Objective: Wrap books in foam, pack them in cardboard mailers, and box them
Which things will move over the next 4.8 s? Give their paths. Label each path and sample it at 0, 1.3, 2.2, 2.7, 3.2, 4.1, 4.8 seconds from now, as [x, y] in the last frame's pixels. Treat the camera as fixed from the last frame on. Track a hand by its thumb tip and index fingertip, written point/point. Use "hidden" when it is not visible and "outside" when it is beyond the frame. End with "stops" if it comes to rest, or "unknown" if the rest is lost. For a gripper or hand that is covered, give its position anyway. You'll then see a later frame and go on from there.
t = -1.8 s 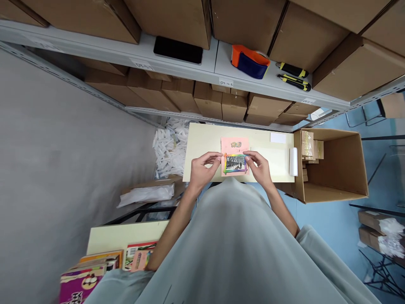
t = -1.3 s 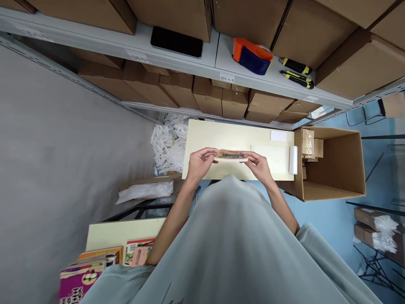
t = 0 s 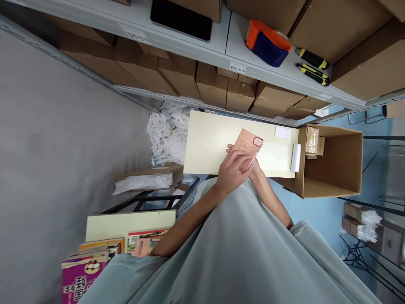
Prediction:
small pink book: [247, 149] [201, 124] [201, 124] [201, 124] [201, 124] [200, 124] [211, 152]
white foam roll: [296, 157] [296, 157] [296, 157] [279, 152] [279, 154] [276, 157] [276, 157]
translucent foam sheet: hidden [268, 152] [271, 155] hidden hidden [218, 152] [218, 152]
left hand: [252, 163]/[253, 158] [216, 153]/[217, 152] [250, 154]/[249, 153] unknown
right hand: [234, 146]/[220, 152] [234, 150]/[234, 150] [285, 159]/[284, 158] [277, 158]/[276, 156] [277, 161]/[281, 158] [202, 137]/[202, 133] [218, 159]/[217, 159]

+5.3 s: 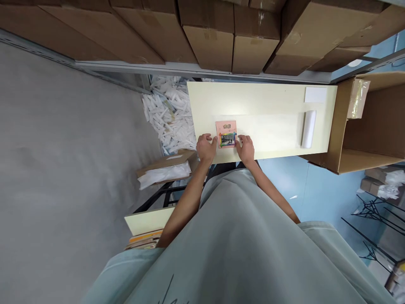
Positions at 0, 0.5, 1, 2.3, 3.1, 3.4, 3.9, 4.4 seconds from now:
small pink book: [227, 134] [235, 134] [253, 132] [282, 130] [282, 130] [282, 130] [258, 129] [253, 132]
translucent foam sheet: [240, 133] [239, 137] [253, 135] [281, 130] [282, 132] [282, 132] [257, 132] [252, 132]
yellow and black utility knife: hidden hidden hidden outside outside outside [340, 41] [257, 126]
left hand: [215, 138]/[213, 137] [225, 138]/[225, 140] [246, 134]/[248, 136] [274, 114]/[276, 115] outside [313, 47]/[311, 50] [247, 126]/[248, 123] [251, 130]/[256, 121]
right hand: [237, 141]/[236, 137] [224, 151]/[228, 142] [249, 146]/[246, 144] [286, 114]/[282, 114] outside outside [355, 55]/[358, 33] [261, 130]/[261, 123]

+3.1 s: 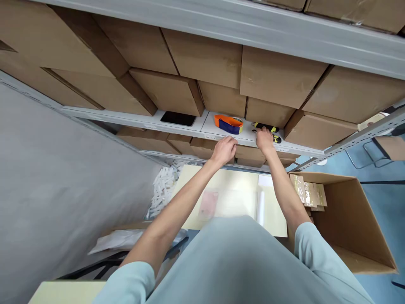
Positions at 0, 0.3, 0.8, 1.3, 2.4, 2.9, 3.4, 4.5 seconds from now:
yellow and black utility knife: [271, 137] [267, 133] [255, 158] [224, 201] [222, 200] [221, 208] [219, 235] [260, 135]
left hand: [234, 146]/[238, 145] [233, 161]/[237, 161] [210, 199]/[214, 198] [216, 204]/[223, 197] [221, 201]/[222, 192] [221, 201]/[222, 192] [222, 202]/[223, 192] [254, 153]/[259, 151]
right hand: [261, 137]/[258, 132] [266, 136]/[264, 133] [250, 166]/[254, 157] [222, 205]/[226, 199] [220, 205]/[224, 199] [220, 217]/[223, 209] [218, 245]/[220, 235] [264, 139]/[262, 134]

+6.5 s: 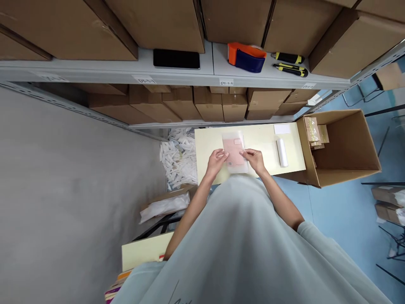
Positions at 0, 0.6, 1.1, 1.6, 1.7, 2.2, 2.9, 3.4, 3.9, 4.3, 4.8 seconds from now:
small pink book: [234, 152] [247, 152] [252, 152] [267, 141] [267, 141] [240, 146] [207, 141] [206, 142] [210, 141] stops
translucent foam sheet: [235, 153] [247, 153] [256, 149] [267, 140] [267, 142] [239, 147] [208, 143] [207, 142] stops
left hand: [229, 152]/[225, 151] [244, 150]/[246, 151] [245, 142]/[245, 144] [250, 135]/[250, 140] [256, 141]/[251, 145] [231, 148]/[230, 152] [200, 146]/[202, 148] [197, 146]/[200, 145] [213, 150]/[216, 150] [219, 174]/[225, 178] [210, 249]/[221, 241]
right hand: [239, 151]/[240, 155] [247, 150]/[243, 147] [251, 159]/[245, 145] [265, 141]/[255, 140] [263, 141]/[254, 142] [243, 146]/[241, 145] [213, 142]/[213, 141] [215, 144]/[215, 142] [226, 152]/[223, 150] [225, 175]/[222, 175] [217, 248]/[217, 244]

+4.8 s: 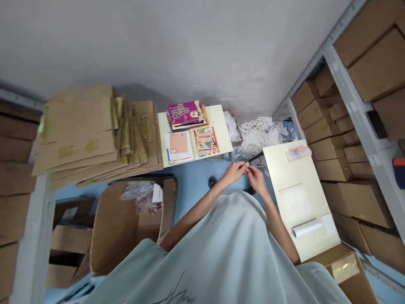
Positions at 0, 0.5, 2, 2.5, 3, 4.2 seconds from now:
brown cardboard mailer box: [79, 118] [79, 118] [87, 138] [203, 129] [288, 163] [296, 172]
left hand: [251, 164]/[246, 172] [117, 160]/[127, 162] [45, 154]/[58, 154] [156, 132]/[162, 132] [284, 152]/[278, 145] [319, 165]/[311, 161]
right hand: [246, 170]/[242, 170] [143, 167]/[147, 166] [51, 168]/[82, 167] [230, 128]/[238, 127] [312, 189]/[312, 190] [307, 228]/[312, 232]

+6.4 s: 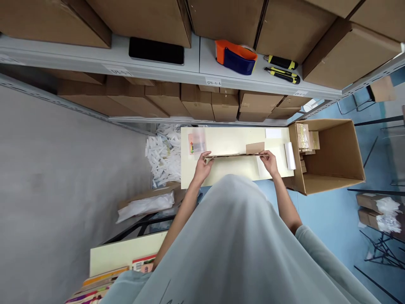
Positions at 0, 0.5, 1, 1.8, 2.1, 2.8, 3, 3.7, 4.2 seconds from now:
brown cardboard mailer box: [236, 154] [238, 151] [246, 151] [243, 149] [243, 148] [243, 150] [243, 151] [241, 153] [240, 154]
left hand: [214, 158]/[211, 153] [220, 151]/[209, 142] [227, 154]/[220, 146] [228, 160]/[222, 145] [225, 158]/[223, 145] [230, 153]/[223, 144] [227, 150]/[226, 144] [228, 151]/[228, 145] [227, 153]/[224, 150]
right hand: [260, 155]/[260, 154] [264, 150]/[268, 142] [266, 146]/[267, 150] [261, 148]/[260, 145] [256, 151]/[255, 144] [257, 144]/[256, 145] [257, 150]/[256, 148] [256, 152]/[255, 149] [253, 151]/[252, 149]

